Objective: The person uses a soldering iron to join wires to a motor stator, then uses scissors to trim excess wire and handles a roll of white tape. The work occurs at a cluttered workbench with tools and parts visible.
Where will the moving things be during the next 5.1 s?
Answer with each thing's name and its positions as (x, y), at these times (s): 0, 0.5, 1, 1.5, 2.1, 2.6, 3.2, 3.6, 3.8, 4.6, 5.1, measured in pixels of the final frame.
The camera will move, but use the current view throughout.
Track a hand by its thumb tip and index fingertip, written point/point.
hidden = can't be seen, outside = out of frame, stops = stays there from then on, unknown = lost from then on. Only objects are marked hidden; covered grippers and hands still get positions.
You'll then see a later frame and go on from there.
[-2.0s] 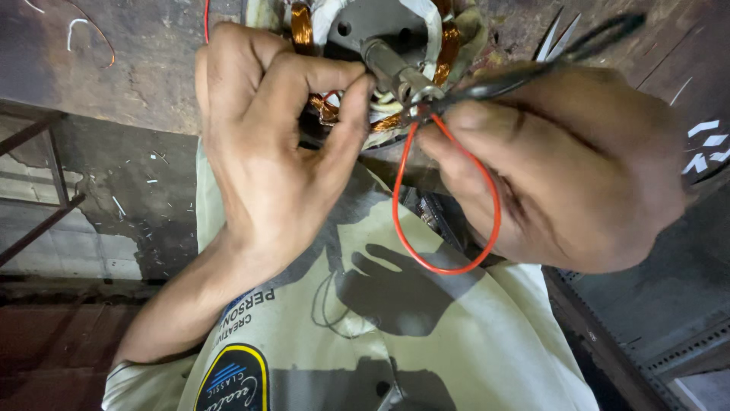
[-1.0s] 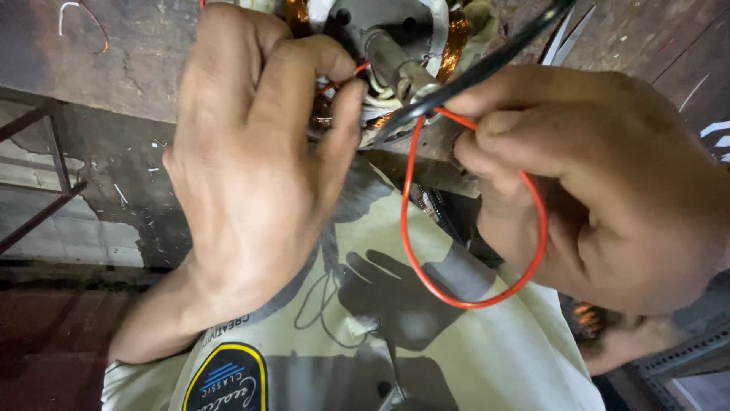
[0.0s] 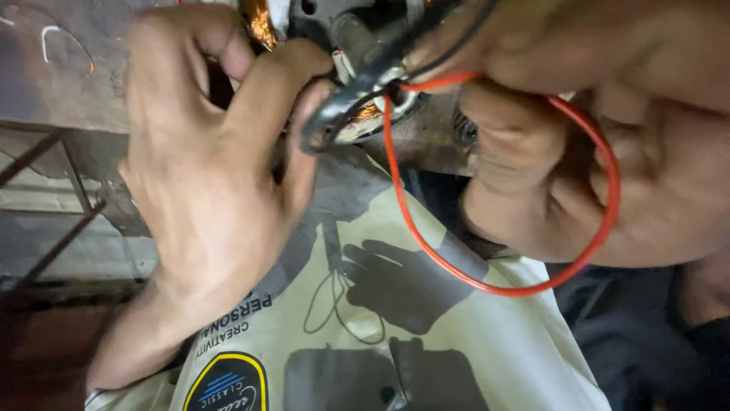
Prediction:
red lead wire: (513, 291) (577, 286) (553, 319) (544, 293) outside stops
black lead wire: (336, 108) (254, 68) (499, 9) stops
cream insulating sleeve: hidden hidden hidden hidden hidden hidden hidden hidden (499, 86) (360, 205) outside
left hand: (298, 131)/(302, 90) (326, 90)/(333, 46) (380, 86)/(381, 33) (393, 107)/(384, 39) (363, 142)/(346, 20) (291, 94)/outside (94, 202)/(95, 145) (177, 223)/(209, 191) (261, 137)/(282, 99) (297, 150)/(359, 97) (521, 258)/(569, 266)
right hand: (449, 137)/(477, 97) (481, 130)/(531, 91) (440, 87)/(473, 43) (451, 85)/(467, 26) (476, 118)/(480, 87) (514, 29)/outside (502, 76)/(511, 55) (483, 58)/(496, 53) (494, 98)/(511, 88) (349, 211)/(388, 187) outside/(658, 394)

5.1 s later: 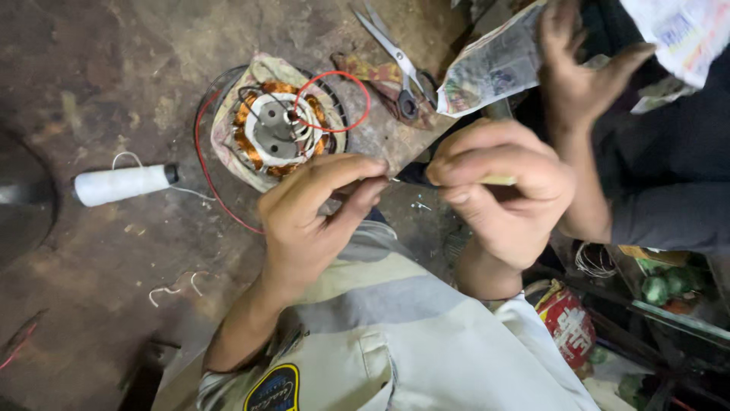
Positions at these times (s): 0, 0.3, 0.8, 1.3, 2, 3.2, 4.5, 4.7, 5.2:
motor stator with copper windings: (277, 128) (277, 128) (277, 128) (277, 128) (262, 137) (265, 141) (257, 135) (264, 146) (267, 136)
red lead wire: (367, 100) (367, 100) (367, 100) (367, 100) (368, 116) (354, 147) (337, 172) (353, 179) (338, 167)
cream insulating sleeve: (490, 179) (533, 141) (338, 161) (325, 157) (318, 174) hidden hidden (319, 126) (301, 169)
left hand: (368, 187)/(365, 169) (400, 164)/(395, 142) (179, 225)/(174, 189) (259, 175)/(256, 157) (257, 167)/(253, 145) (266, 182)/(263, 157) (267, 185)/(261, 164) (263, 181)/(258, 162) (259, 177)/(251, 155)
right hand: (451, 190)/(451, 172) (514, 158)/(514, 129) (330, 169)/(331, 148) (309, 174)/(312, 157) (305, 160)/(297, 139) (272, 149)/(250, 107) (270, 143)/(246, 99) (318, 115)/(303, 98) (284, 169)/(275, 136)

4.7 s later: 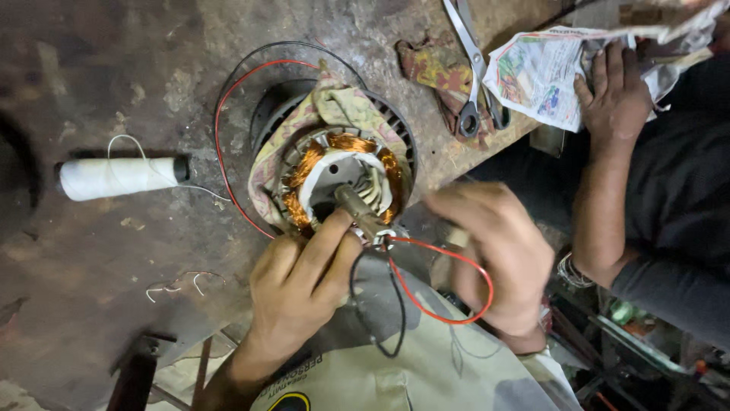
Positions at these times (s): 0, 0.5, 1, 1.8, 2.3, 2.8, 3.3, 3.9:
motor stator with copper windings: (340, 185) (348, 183) (345, 185) (342, 190) (340, 189) (340, 194) (344, 193) (361, 233)
red lead wire: (485, 311) (496, 319) (509, 318) (509, 302) (506, 317) (501, 308) (534, 276) (489, 317)
cream insulating sleeve: (456, 239) (450, 311) (460, 307) (457, 323) (456, 332) (451, 329) (472, 296) (500, 259)
left hand: (350, 247)/(352, 230) (348, 242)/(353, 230) (349, 247)/(351, 233) (353, 241)/(351, 234) (348, 244)/(349, 235) (351, 245)/(349, 236) (360, 242)/(352, 235) (401, 281)/(411, 272)
right hand: (455, 223)/(441, 196) (413, 284)/(419, 256) (425, 277)/(423, 257) (427, 257)/(447, 234) (410, 274)/(430, 272) (395, 253)/(417, 266) (394, 255)/(425, 242) (436, 260)/(454, 220)

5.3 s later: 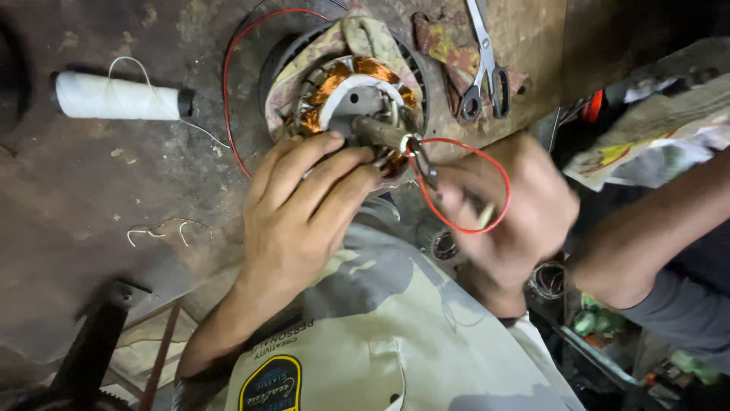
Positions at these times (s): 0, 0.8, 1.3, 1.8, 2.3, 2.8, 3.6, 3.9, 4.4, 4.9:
motor stator with copper windings: (356, 114) (319, 103) (334, 101) (348, 92) (343, 99) (365, 89) stops
red lead wire: (502, 215) (510, 57) (510, 71) (500, 61) (502, 149) (489, 154) (493, 149) (492, 143) (492, 145) (489, 139)
black lead wire: (431, 180) (456, 55) (462, 53) (479, 55) (371, 112) stops
cream insulating sleeve: (485, 216) (452, 194) (452, 198) (437, 196) (486, 228) hidden hidden (449, 224) (440, 230) hidden
left hand: (367, 190)/(369, 169) (343, 177)/(349, 149) (350, 169)/(351, 152) (355, 174)/(356, 164) (381, 180)/(382, 163) (397, 181)/(412, 155) (405, 178)/(408, 160) (405, 173)/(411, 159) (407, 174)/(413, 159) (399, 168)/(415, 156)
right hand: (412, 190)/(445, 172) (444, 148)/(419, 109) (439, 143)/(427, 109) (404, 138)/(406, 89) (414, 210)/(456, 152) (422, 188)/(416, 194) (449, 175)/(417, 190) (420, 179)/(425, 177) (410, 179)/(434, 170) (446, 167)/(422, 196)

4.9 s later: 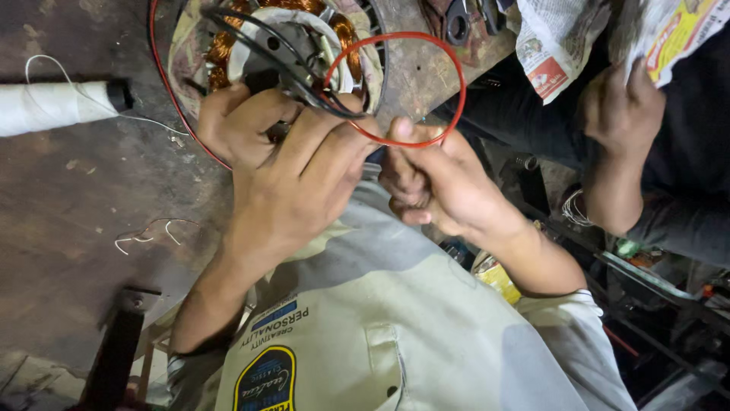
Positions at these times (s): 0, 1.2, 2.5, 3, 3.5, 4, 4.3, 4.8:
motor stator with copper windings: (283, 59) (288, 68) (285, 72) (293, 68) (279, 76) (271, 72) (288, 68) (290, 85)
red lead wire: (463, 86) (478, 111) (504, 77) (501, 80) (405, 136) (402, 126) (460, 101) (474, 93)
cream insulating sleeve: hidden hidden (445, 132) (404, 139) (384, 131) (367, 126) (358, 126) (343, 127)
left hand: (354, 147)/(366, 130) (385, 163)/(370, 132) (361, 156)/(357, 126) (341, 147)/(334, 129) (352, 146)/(342, 128) (347, 145)/(338, 121) (348, 143)/(347, 121) (330, 186)/(291, 148)
right hand: (420, 129)/(401, 167) (459, 139)/(449, 125) (429, 146)/(443, 128) (413, 146)/(430, 131) (401, 159)/(411, 138) (372, 149)/(383, 108) (390, 150)/(407, 125) (387, 136)/(397, 115)

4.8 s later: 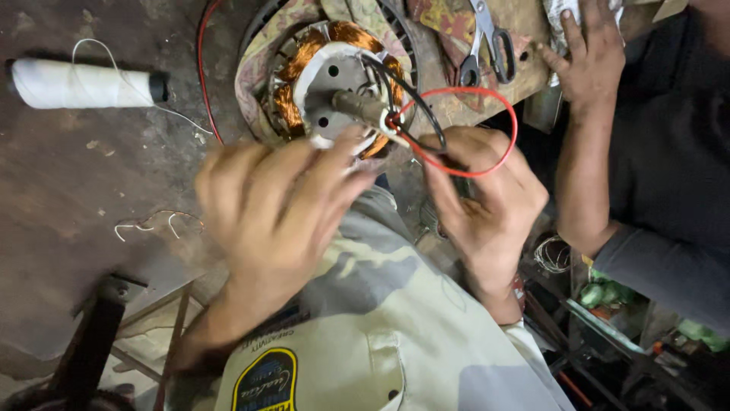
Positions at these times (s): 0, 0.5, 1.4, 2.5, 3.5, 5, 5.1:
motor stator with copper windings: (338, 91) (338, 91) (333, 101) (335, 99) (331, 97) (318, 108) (309, 98)
red lead wire: (513, 128) (526, 126) (527, 173) (538, 179) (546, 159) (494, 173) (486, 166)
cream insulating sleeve: (394, 137) (360, 149) (380, 103) (380, 103) (380, 103) hidden hidden
left hand: (372, 189)/(349, 147) (306, 216)/(296, 187) (365, 187)/(364, 156) (361, 172)/(363, 150) (364, 177)/(362, 145) (351, 176)/(343, 163) (347, 175)/(338, 164)
right hand: (427, 154)/(443, 136) (386, 192)/(386, 176) (390, 200)/(392, 167) (398, 175)/(407, 161) (398, 178)/(404, 164) (369, 211)/(394, 209) (385, 174)/(395, 160)

